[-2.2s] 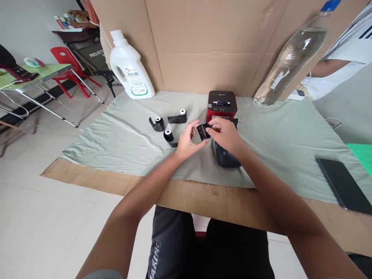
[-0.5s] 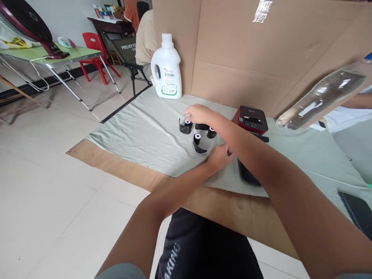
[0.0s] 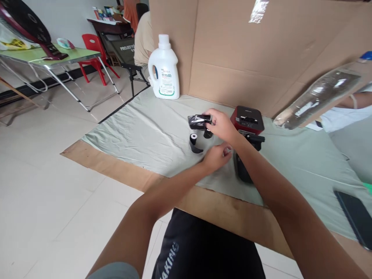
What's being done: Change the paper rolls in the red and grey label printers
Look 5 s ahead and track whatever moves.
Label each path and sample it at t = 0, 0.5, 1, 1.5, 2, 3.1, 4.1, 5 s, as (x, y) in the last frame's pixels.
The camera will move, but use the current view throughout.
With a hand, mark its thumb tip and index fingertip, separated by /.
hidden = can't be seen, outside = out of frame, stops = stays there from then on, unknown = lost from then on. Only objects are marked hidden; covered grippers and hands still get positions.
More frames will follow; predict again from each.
grey label printer: (246, 161) (246, 161) (246, 161) (246, 161) (252, 166) (253, 166) (269, 159) (307, 153)
black paper roll: (201, 121) (250, 150) (254, 155) (251, 157) (254, 158) hidden hidden hidden
left hand: (230, 154)/(230, 151) (241, 166)/(240, 162) (248, 178)/(248, 180) (248, 176)/(248, 178) (250, 175)/(250, 176) (235, 159)/(239, 152) (234, 158)/(238, 153) (238, 133)/(237, 120)
right hand: (207, 124)/(203, 118) (255, 149)/(249, 145) (258, 157)/(253, 155) (254, 155)/(249, 154) (262, 157)/(255, 154) (265, 177)/(258, 162) (256, 166)/(268, 161) (248, 137)/(258, 123)

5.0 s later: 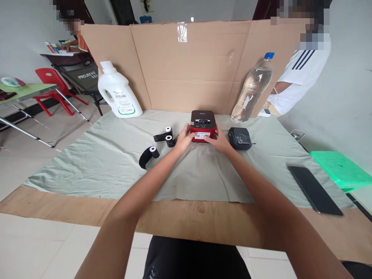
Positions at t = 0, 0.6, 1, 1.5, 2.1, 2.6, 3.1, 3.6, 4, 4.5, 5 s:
red label printer: (203, 126) (206, 150) (205, 151) (206, 152) (206, 153) (206, 157) stops
black paper roll: hidden hidden hidden hidden hidden (205, 147) (205, 147) (202, 147) (202, 147) (209, 138) (183, 149)
left hand: (195, 135)/(193, 124) (196, 168)/(192, 148) (190, 165)/(189, 146) (186, 166)/(192, 155) (185, 162)/(192, 154) (185, 162)/(193, 154) (186, 162)/(193, 155) (186, 161)/(189, 151) (185, 161)/(188, 150) (186, 155)/(185, 148) (176, 150)/(178, 147)
right hand: (203, 138)/(212, 122) (204, 165)/(219, 143) (203, 167)/(218, 145) (204, 167)/(216, 147) (204, 167)/(216, 145) (222, 150)/(218, 134) (224, 114)/(221, 113) (206, 148)/(203, 149) (210, 150)/(204, 149) (209, 140)/(204, 140) (186, 151)/(177, 147)

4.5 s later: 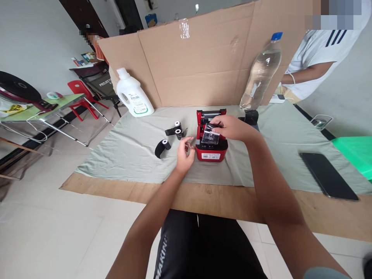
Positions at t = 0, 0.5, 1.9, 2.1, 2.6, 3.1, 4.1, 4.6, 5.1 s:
black paper roll: (166, 144) (166, 144) (178, 132) (197, 125) (217, 113) (211, 131) (210, 138) hidden hidden
black paper roll: (213, 128) (190, 138) hidden (152, 141) stops
left hand: (193, 145)/(192, 139) (184, 140)/(186, 137) (173, 128)/(175, 130) (191, 117)/(186, 130) (204, 143)/(198, 124) (209, 151)/(211, 148) (209, 149)/(211, 148) (203, 138)/(199, 124) (200, 137)/(205, 133)
right hand: (213, 129)/(208, 130) (193, 140)/(185, 137) (205, 119)/(201, 115) (203, 128)/(197, 122) (216, 116)/(214, 115) (215, 130)/(212, 131) (223, 120)/(217, 121) (218, 136)/(223, 122) (217, 138)/(220, 135)

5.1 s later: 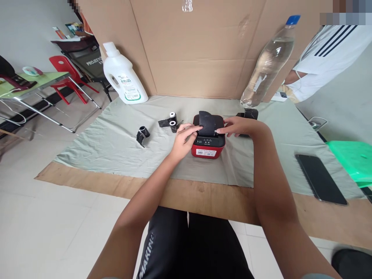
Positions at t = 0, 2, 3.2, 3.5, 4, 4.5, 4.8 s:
grey label printer: (248, 119) (248, 119) (210, 152) stops
red label printer: (208, 137) (211, 112) stops
left hand: (196, 132)/(202, 128) (196, 109)/(197, 103) (208, 145)/(211, 138) (206, 145)/(210, 137) (204, 146)/(209, 136) stops
right hand: (214, 134)/(218, 131) (217, 122)/(226, 104) (209, 160)/(227, 143) (206, 164)/(225, 147) stops

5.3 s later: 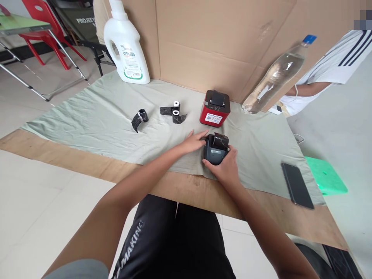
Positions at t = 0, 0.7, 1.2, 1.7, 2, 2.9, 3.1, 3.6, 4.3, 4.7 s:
left hand: (205, 141)/(210, 130) (206, 143)/(207, 140) (206, 144)/(208, 141) (205, 144)/(208, 140) (204, 145)/(204, 145) (202, 150)/(206, 145) (204, 148)/(207, 142) (204, 145)/(211, 139) (204, 140)/(210, 129) (208, 145)/(219, 136)
right hand: (204, 160)/(225, 146) (204, 160)/(225, 145) (203, 160)/(225, 145) (204, 160)/(226, 145) (204, 160)/(226, 144) (205, 160)/(226, 145) (206, 159)/(227, 144) (206, 160)/(226, 144) (204, 162)/(223, 147) (225, 154)/(223, 150)

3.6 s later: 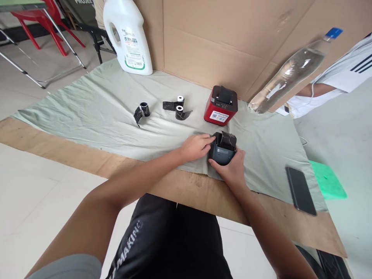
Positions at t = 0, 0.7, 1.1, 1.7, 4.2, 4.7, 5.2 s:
black paper roll: hidden (223, 139) (223, 139) (221, 144) (160, 111) stops
black paper roll: (180, 102) (180, 102) (180, 102) (180, 102) (180, 102) (179, 104) (210, 106)
left hand: (208, 144)/(216, 138) (208, 139)/(215, 128) (213, 145)/(225, 136) (211, 154)/(217, 158) (214, 138)/(213, 142) unknown
right hand: (210, 160)/(231, 145) (207, 162)/(228, 147) (231, 155)/(228, 151) (222, 145)/(218, 142) (158, 110)/(155, 106) (178, 100)/(179, 95) (211, 111)/(216, 103)

